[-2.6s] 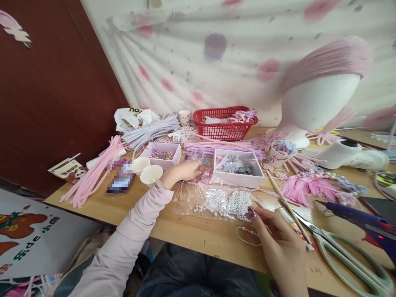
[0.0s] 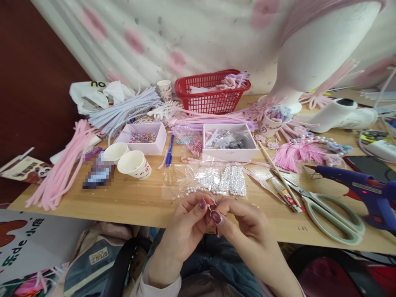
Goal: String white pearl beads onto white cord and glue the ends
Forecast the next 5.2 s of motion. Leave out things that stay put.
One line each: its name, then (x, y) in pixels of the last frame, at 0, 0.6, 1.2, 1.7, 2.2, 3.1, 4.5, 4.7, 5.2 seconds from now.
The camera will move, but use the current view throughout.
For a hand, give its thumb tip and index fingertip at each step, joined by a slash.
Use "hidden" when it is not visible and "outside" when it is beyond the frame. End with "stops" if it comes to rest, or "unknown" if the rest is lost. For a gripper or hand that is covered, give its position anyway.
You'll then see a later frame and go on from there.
white cord with strung beads: (211, 210) (213, 209) (219, 211) (217, 214) (214, 212) (211, 209) (194, 201) (201, 203) (198, 201)
small pink bead: (207, 205) (210, 207) (216, 209) (216, 213) hidden hidden hidden hidden (226, 207)
left hand: (210, 202)/(209, 205) (212, 204)/(211, 207) (216, 204)/(215, 207) (218, 212)/(219, 213) (207, 208)/(212, 216) (203, 204)/(204, 222) (150, 188)/(142, 199) (145, 185)/(137, 198) (142, 180)/(138, 197)
right hand: (212, 212)/(216, 233) (216, 211)/(215, 225) (223, 215)/(213, 215) (222, 218)/(210, 217) (218, 216)/(209, 217) (215, 214)/(210, 212) (234, 212)/(232, 213) (235, 211)/(232, 214) (229, 208)/(229, 206)

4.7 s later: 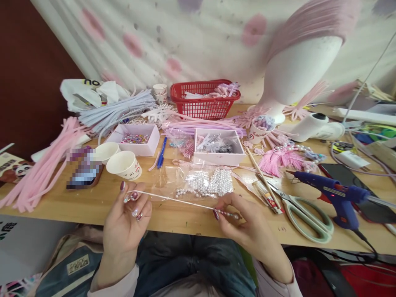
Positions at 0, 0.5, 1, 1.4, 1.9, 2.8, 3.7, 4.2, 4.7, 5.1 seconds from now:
white cord with strung beads: (189, 204) (186, 202) (183, 201) (182, 201) (199, 197) (234, 212) (223, 212) (221, 217) (228, 214) (230, 211)
left hand: (133, 185)/(125, 198) (131, 180)/(125, 197) (126, 188)/(123, 197) (129, 183)/(125, 198) (151, 192)/(152, 202) (192, 215)/(190, 234) (181, 222)/(182, 237) (163, 217)/(168, 235) (153, 186)/(163, 180) (169, 184)/(176, 183)
right hand: (221, 212)/(218, 215) (215, 209)/(215, 207) (216, 208)/(216, 205) (218, 208)/(214, 208) (235, 200)/(232, 199) (206, 227)/(198, 229) (196, 233)/(187, 235) (193, 240)/(181, 241) (201, 228)/(191, 224) (200, 212)/(194, 218)

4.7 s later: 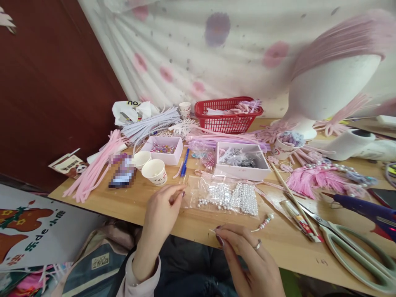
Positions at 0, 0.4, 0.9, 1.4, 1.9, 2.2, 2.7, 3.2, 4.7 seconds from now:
white cord with strung beads: (255, 230) (256, 229) (258, 227) (257, 226) (227, 224) (226, 223) (229, 224) (231, 228) (211, 208)
white pearl bead: hidden hidden hidden (193, 183) (212, 211) (216, 213) (219, 215) (222, 218) (241, 219)
left hand: (179, 192)/(187, 188) (192, 192)/(198, 192) (195, 199)/(207, 201) (189, 184)/(196, 185) (212, 208)/(214, 211) (218, 214)/(214, 210) (222, 216)/(217, 212) (227, 218)/(220, 216) (169, 193)/(161, 192)
right hand: (226, 240)/(216, 234) (223, 225)/(217, 229) (225, 226)/(214, 225) (224, 220)/(217, 217) (230, 229)/(225, 228) (232, 229)/(226, 231) (234, 229)/(228, 229) (234, 229)/(226, 224) (245, 222)/(240, 219)

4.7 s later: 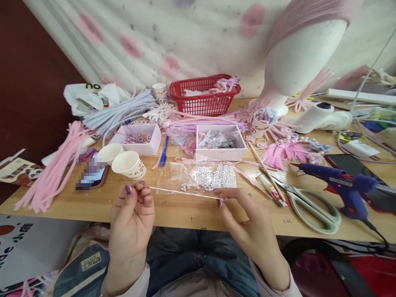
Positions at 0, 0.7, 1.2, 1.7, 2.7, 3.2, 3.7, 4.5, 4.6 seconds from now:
white cord with strung beads: (189, 195) (200, 197) (204, 200) (209, 201) (206, 201) (209, 205) (214, 203) stops
white pearl bead: (220, 200) (212, 199) (209, 200) (206, 201) (202, 200) (207, 199) (212, 199) stops
left hand: (136, 188)/(131, 187) (157, 185)/(150, 187) (200, 216)/(190, 221) (206, 216)/(194, 223) (206, 208)/(198, 220) (159, 184)/(160, 180) (165, 164)/(175, 160) (186, 166)/(193, 161) (189, 166)/(194, 161)
right hand: (223, 202)/(219, 200) (241, 198)/(238, 190) (217, 215)/(208, 210) (211, 219)/(201, 223) (210, 217)/(203, 221) (230, 205)/(226, 207) (239, 194)/(237, 192) (236, 191)/(234, 192) (236, 191)/(234, 192)

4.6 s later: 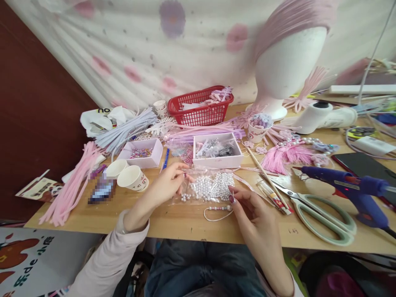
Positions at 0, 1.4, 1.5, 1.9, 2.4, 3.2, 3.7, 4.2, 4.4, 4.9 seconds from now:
white cord with strung beads: (214, 212) (213, 212) (213, 212) (213, 212) (214, 212) (197, 202) (201, 208) (202, 203) (209, 203) (214, 208)
white pearl bead: hidden hidden hidden hidden (208, 177) (196, 193) (185, 195) (190, 198) (188, 199) (189, 202)
left hand: (186, 176)/(192, 171) (201, 190)/(216, 192) (207, 187)/(214, 190) (208, 185)/(213, 188) (205, 178)/(210, 181) (194, 187)/(189, 209) (185, 187)/(191, 207) (192, 193)/(196, 203) (191, 193)/(195, 201) (189, 196)/(193, 215)
right hand: (234, 200)/(233, 200) (231, 200)/(231, 198) (231, 200)/(231, 199) (230, 199)/(230, 200) (233, 199)/(231, 199) (195, 204)/(197, 215) (197, 213)/(204, 220) (200, 200)/(203, 209) (200, 203)/(204, 207) (207, 206)/(205, 209)

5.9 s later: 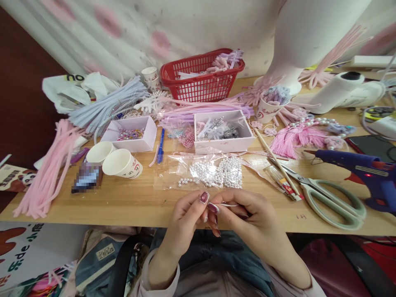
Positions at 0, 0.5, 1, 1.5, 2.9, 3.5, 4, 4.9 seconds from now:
white cord with strung beads: (225, 205) (225, 204) (222, 203) (229, 188) (225, 197) (232, 208) stops
left hand: (208, 193)/(205, 218) (206, 189)/(205, 221) (205, 188)/(202, 218) (188, 176)/(184, 203) (210, 187)/(209, 206) (216, 194)/(214, 209) (215, 194)/(214, 211) (213, 194)/(209, 214)
right hand: (210, 210)/(205, 212) (212, 202)/(206, 203) (217, 203)/(213, 204) (254, 188)/(252, 188) (225, 197)/(221, 197) (222, 208)/(216, 205) (224, 216)/(216, 213) (223, 216)/(217, 213)

